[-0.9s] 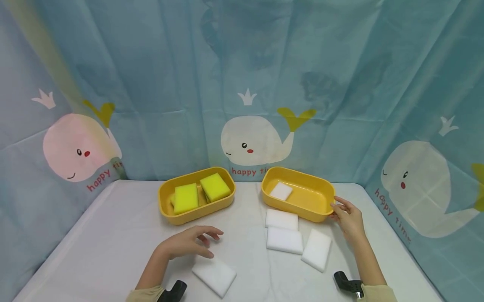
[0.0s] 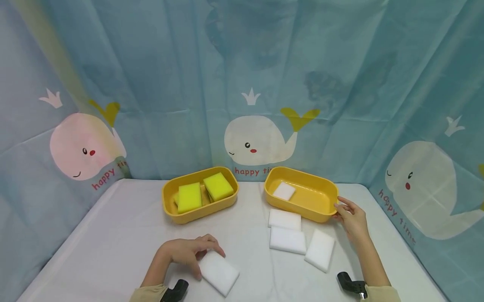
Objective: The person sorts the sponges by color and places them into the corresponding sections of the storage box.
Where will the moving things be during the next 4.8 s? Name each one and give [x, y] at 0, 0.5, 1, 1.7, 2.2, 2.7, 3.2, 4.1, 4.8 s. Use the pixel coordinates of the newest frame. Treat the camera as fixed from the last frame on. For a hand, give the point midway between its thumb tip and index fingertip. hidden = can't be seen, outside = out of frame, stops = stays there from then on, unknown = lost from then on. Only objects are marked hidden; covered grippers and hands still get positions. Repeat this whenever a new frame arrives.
white rectangular sponge: [219, 273] [219, 268] [219, 264] [220, 254] [222, 248] [228, 243] [243, 236] [266, 220] [280, 208]
left hand: [207, 270] [207, 265] [206, 259] [207, 252] [208, 246] [215, 242] [230, 236] [253, 224] [268, 214]

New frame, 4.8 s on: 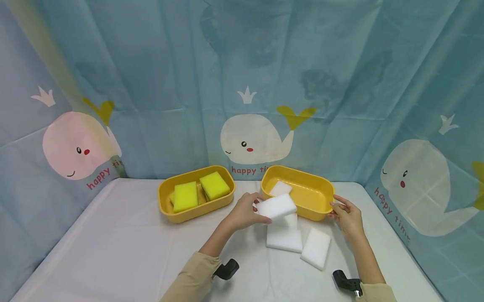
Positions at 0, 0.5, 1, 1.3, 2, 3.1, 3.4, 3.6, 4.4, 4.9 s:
white rectangular sponge: [276, 207] [287, 201] [295, 196] [298, 193] [305, 189] [309, 185] [307, 199] stops
left hand: [264, 213] [276, 207] [284, 203] [288, 201] [296, 196] [302, 194] [301, 193] [301, 195] [298, 193] [293, 199]

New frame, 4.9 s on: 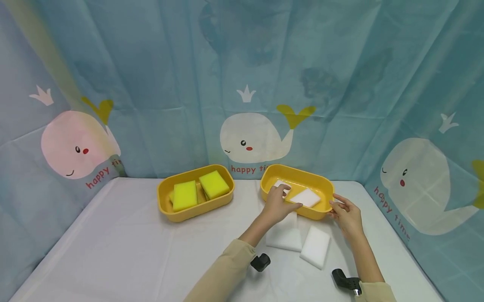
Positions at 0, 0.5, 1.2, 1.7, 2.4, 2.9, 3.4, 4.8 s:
left hand: [293, 198] [289, 205] [282, 218] [279, 225] [273, 235] [272, 240] [271, 240] [269, 236]

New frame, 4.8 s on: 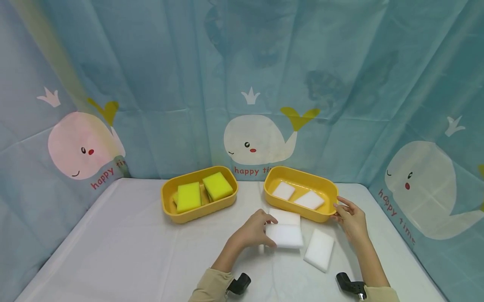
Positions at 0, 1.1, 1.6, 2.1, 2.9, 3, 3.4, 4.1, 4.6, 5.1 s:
white rectangular sponge: [284, 236] [282, 225] [285, 220] [287, 212] [286, 195] [287, 193] [289, 188] [290, 182] stops
left hand: [272, 238] [269, 229] [274, 225] [277, 217] [277, 200] [277, 198] [279, 193] [281, 188] stops

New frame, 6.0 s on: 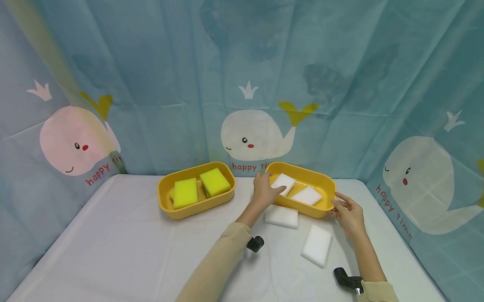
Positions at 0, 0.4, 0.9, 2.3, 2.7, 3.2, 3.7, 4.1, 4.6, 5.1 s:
left hand: [275, 182] [274, 186] [273, 191] [272, 208] [271, 211] [272, 215] [270, 216] stops

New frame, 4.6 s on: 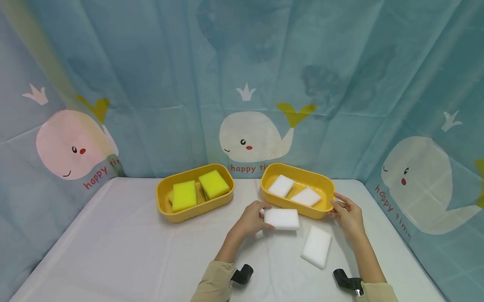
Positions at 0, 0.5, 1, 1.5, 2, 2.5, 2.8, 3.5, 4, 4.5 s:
white rectangular sponge: [282, 219] [283, 219] [284, 217] [287, 216] [290, 211] [293, 205] [295, 201] [300, 193] [303, 189] [308, 187]
left hand: [268, 220] [269, 221] [270, 219] [274, 218] [278, 214] [280, 208] [282, 204] [289, 197] [292, 195] [298, 193]

